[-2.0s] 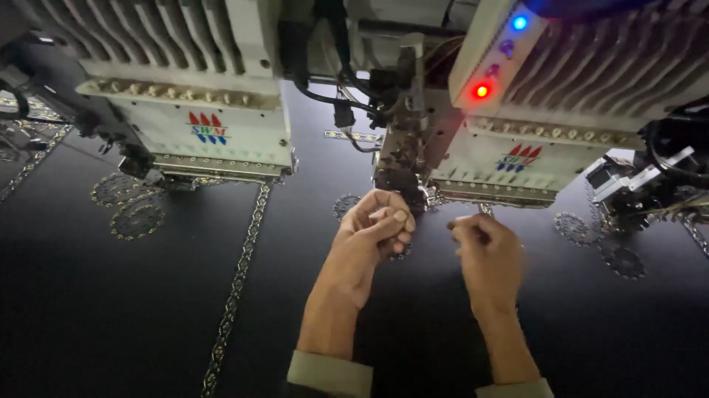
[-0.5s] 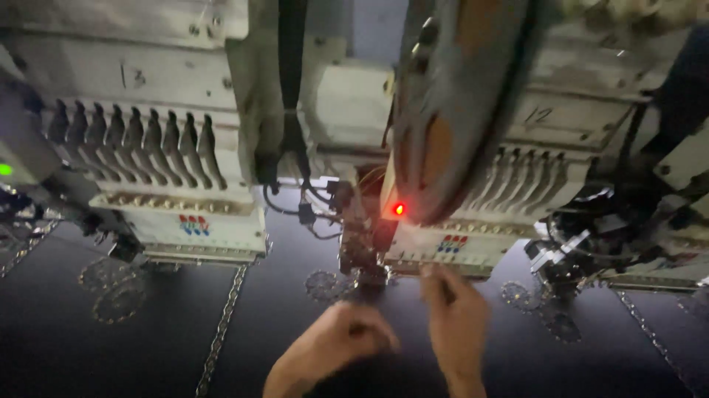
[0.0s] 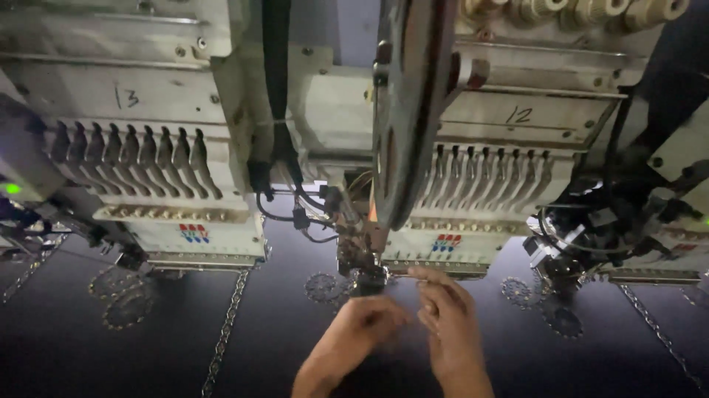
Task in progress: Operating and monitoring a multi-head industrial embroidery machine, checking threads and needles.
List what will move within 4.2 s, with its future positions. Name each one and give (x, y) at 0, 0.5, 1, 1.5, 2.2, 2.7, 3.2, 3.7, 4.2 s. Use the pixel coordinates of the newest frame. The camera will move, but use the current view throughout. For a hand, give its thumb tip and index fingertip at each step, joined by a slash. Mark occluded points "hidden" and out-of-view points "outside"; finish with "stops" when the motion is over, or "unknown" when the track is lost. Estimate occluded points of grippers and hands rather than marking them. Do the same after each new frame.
thin embroidery thread: (408, 296) (417, 276) hidden hidden hidden hidden hidden hidden hidden
left hand: (402, 318)/(407, 327) (414, 274)/(427, 271) (374, 352)/(360, 331) outside unknown
right hand: (418, 288)/(409, 272) (434, 289)/(424, 307) (409, 335)/(402, 324) outside unknown

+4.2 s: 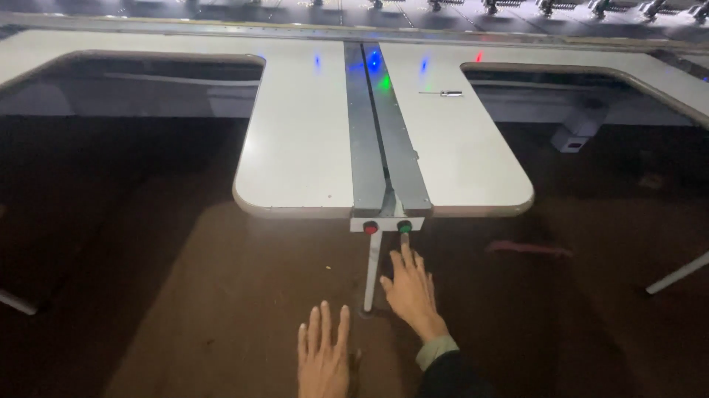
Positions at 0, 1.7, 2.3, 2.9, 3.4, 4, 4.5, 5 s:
left hand: (359, 352)/(344, 309) (523, 230)/(520, 194) outside (679, 107)/outside outside outside outside (549, 16)/outside
right hand: (382, 278)/(392, 253) (525, 263)/(517, 219) outside (700, 110)/outside outside outside outside outside

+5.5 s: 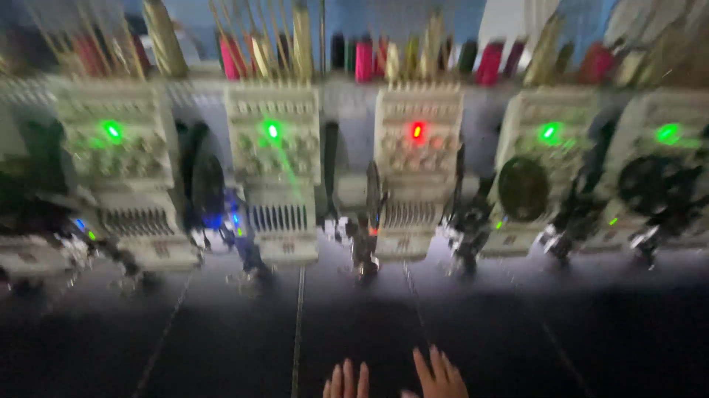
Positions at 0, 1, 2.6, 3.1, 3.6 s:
cream thread tension knob: (394, 164) hidden (399, 142) stops
left hand: (375, 382)/(365, 352) (378, 258)/(376, 251) unknown
right hand: (403, 387)/(415, 348) (389, 272)/(399, 260) (403, 177)/(400, 156) (398, 153)/(391, 136) (395, 153)/(389, 143)

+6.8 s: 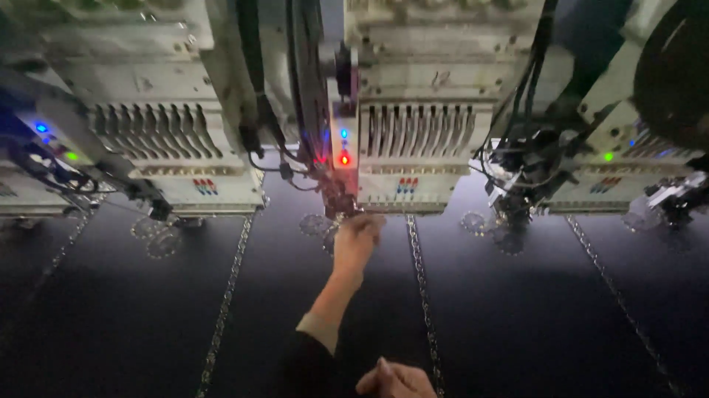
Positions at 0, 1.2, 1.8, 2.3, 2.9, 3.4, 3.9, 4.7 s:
thin embroidery thread: (371, 221) (373, 249) (376, 217) hidden hidden hidden hidden hidden
left hand: (377, 224)/(383, 231) (367, 246)/(372, 255) (377, 215)/(379, 220) unknown
right hand: (379, 352)/(358, 387) (392, 256)/(376, 248) (399, 252)/(386, 262) outside unknown

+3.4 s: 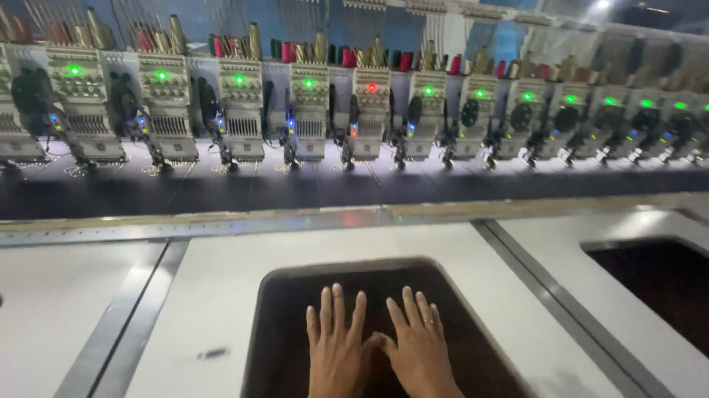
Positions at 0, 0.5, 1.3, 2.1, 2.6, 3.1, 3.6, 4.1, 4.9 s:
left hand: (378, 336)/(360, 293) outside unknown
right hand: (375, 334)/(389, 298) outside unknown

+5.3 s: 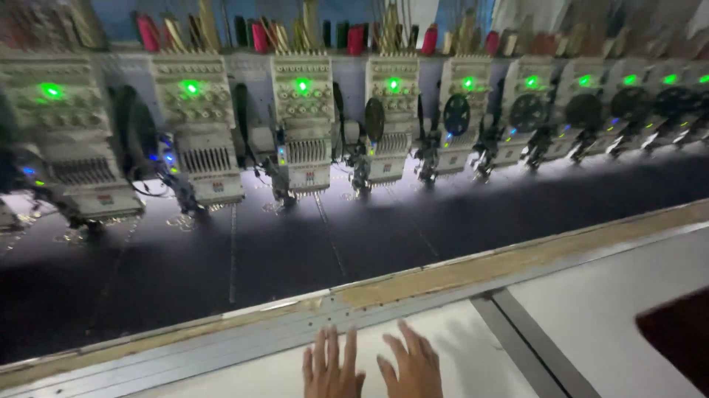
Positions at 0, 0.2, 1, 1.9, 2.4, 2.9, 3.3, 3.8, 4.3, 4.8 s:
left hand: (362, 368)/(352, 321) (385, 304)/(378, 262) (391, 272)/(389, 263) (376, 251)/(379, 250) (375, 245)/(377, 244) (334, 229)/(335, 232) (185, 322)/(190, 318) (145, 373)/(148, 372) (174, 359)/(180, 354) (180, 354)/(183, 353)
right hand: (382, 351)/(385, 330) (397, 293)/(400, 277) (406, 232)/(406, 234) (422, 234)/(423, 238) (417, 231)/(414, 236) (348, 230)/(346, 239) (204, 281)/(204, 290) (178, 342)/(182, 341) (210, 347)/(215, 351) (225, 332)/(229, 334)

